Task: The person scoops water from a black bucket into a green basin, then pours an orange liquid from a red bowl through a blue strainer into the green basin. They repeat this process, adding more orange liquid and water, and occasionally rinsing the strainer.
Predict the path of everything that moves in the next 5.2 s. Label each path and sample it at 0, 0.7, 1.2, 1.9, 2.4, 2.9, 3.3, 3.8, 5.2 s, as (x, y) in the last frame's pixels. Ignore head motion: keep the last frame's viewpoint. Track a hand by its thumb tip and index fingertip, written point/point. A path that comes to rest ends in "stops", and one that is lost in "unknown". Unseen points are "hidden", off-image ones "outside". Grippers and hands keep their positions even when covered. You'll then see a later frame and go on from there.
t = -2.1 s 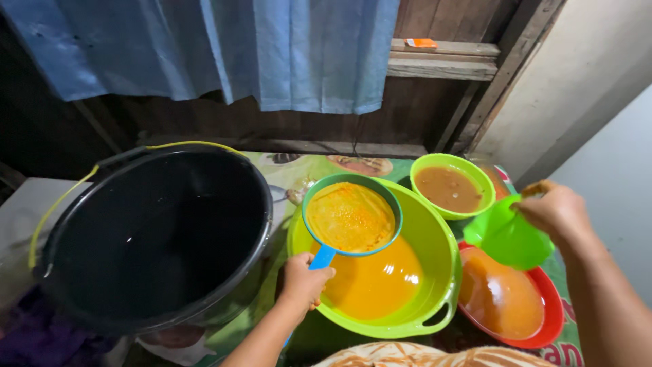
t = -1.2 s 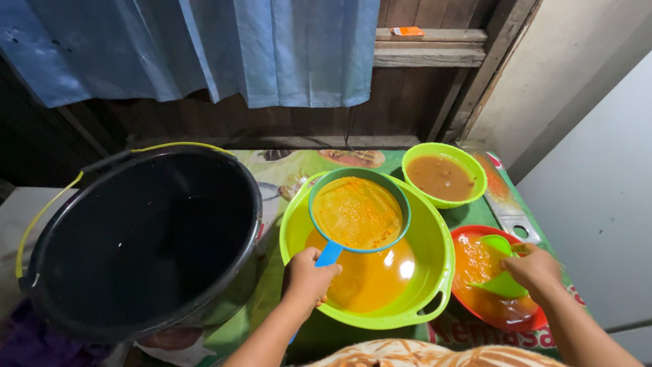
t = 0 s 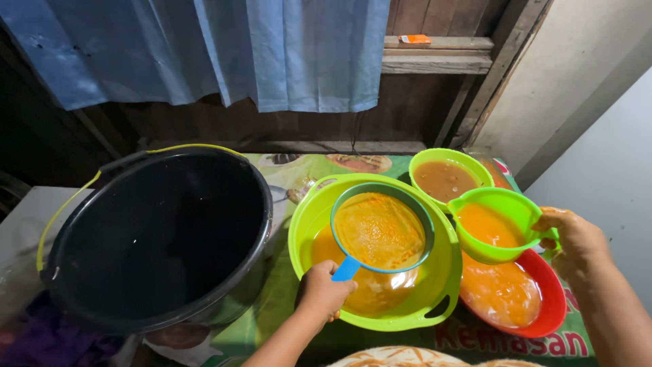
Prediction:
green plastic measuring jug: (495, 224) (466, 224) (466, 221) (459, 211) (433, 204) (401, 195) (424, 188) (515, 251) (522, 277)
right hand: (539, 220)/(538, 212) (500, 204)/(499, 198) (494, 200)/(494, 192) (474, 193)/(478, 176) (439, 193)/(443, 171) (401, 214)/(397, 195) (448, 179)/(454, 163) (529, 252)/(546, 235) (560, 286)/(570, 286)

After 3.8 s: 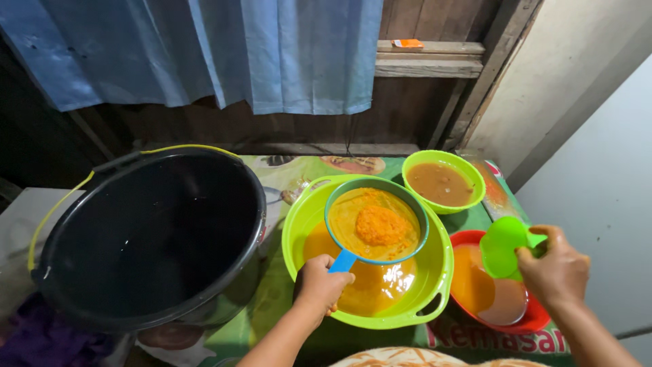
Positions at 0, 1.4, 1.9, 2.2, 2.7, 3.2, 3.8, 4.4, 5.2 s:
green plastic measuring jug: (506, 248) (515, 274) (493, 222) (473, 216) (453, 211) (427, 209) (408, 190) (499, 216) (498, 272)
right hand: (520, 248)/(536, 231) (551, 282)/(561, 281) (540, 214)/(546, 204) (498, 199)/(507, 181) (469, 194)/(477, 173) (441, 200)/(446, 176) (412, 212)/(408, 194) (525, 210)/(542, 199) (490, 289)/(508, 268)

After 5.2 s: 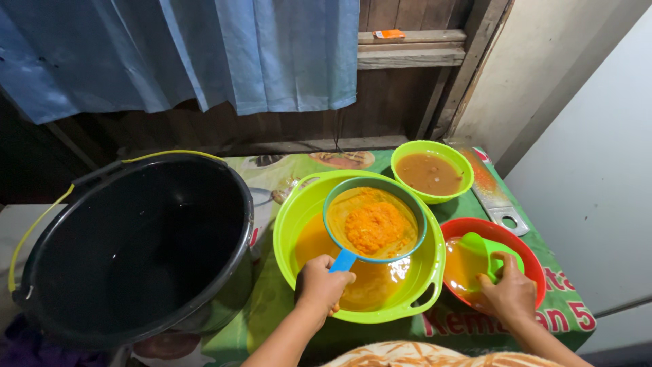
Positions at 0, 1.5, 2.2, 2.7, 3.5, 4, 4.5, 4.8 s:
green plastic measuring jug: (487, 259) (449, 205) (399, 198) (395, 194) (504, 255) (488, 262) (474, 265) (494, 250)
right hand: (480, 276)/(497, 255) (471, 189)/(480, 167) (406, 197)/(410, 171) (404, 206)/(408, 183) (497, 262)/(509, 245) (482, 278)/(500, 258) (495, 264)/(513, 256) (524, 250)/(537, 244)

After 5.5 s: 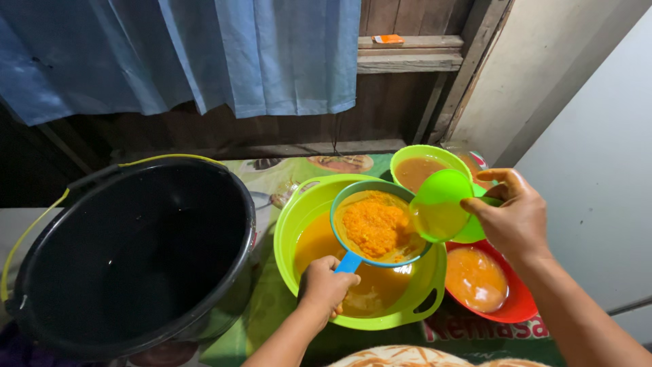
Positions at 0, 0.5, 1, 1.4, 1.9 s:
green plastic measuring jug: (449, 208) (429, 186) (421, 189) (503, 228) (491, 268)
blue-handled strainer: (381, 223) (379, 226) (377, 223) (377, 215) (379, 210)
left hand: (357, 278)/(344, 282) (354, 280)/(340, 283) (353, 278)/(340, 281) (354, 269)/(340, 273) (355, 262)/(343, 267)
right hand: (464, 200)/(479, 177) (435, 197)/(447, 169) (439, 197)/(453, 178) (522, 223)/(543, 217) (485, 278)/(494, 260)

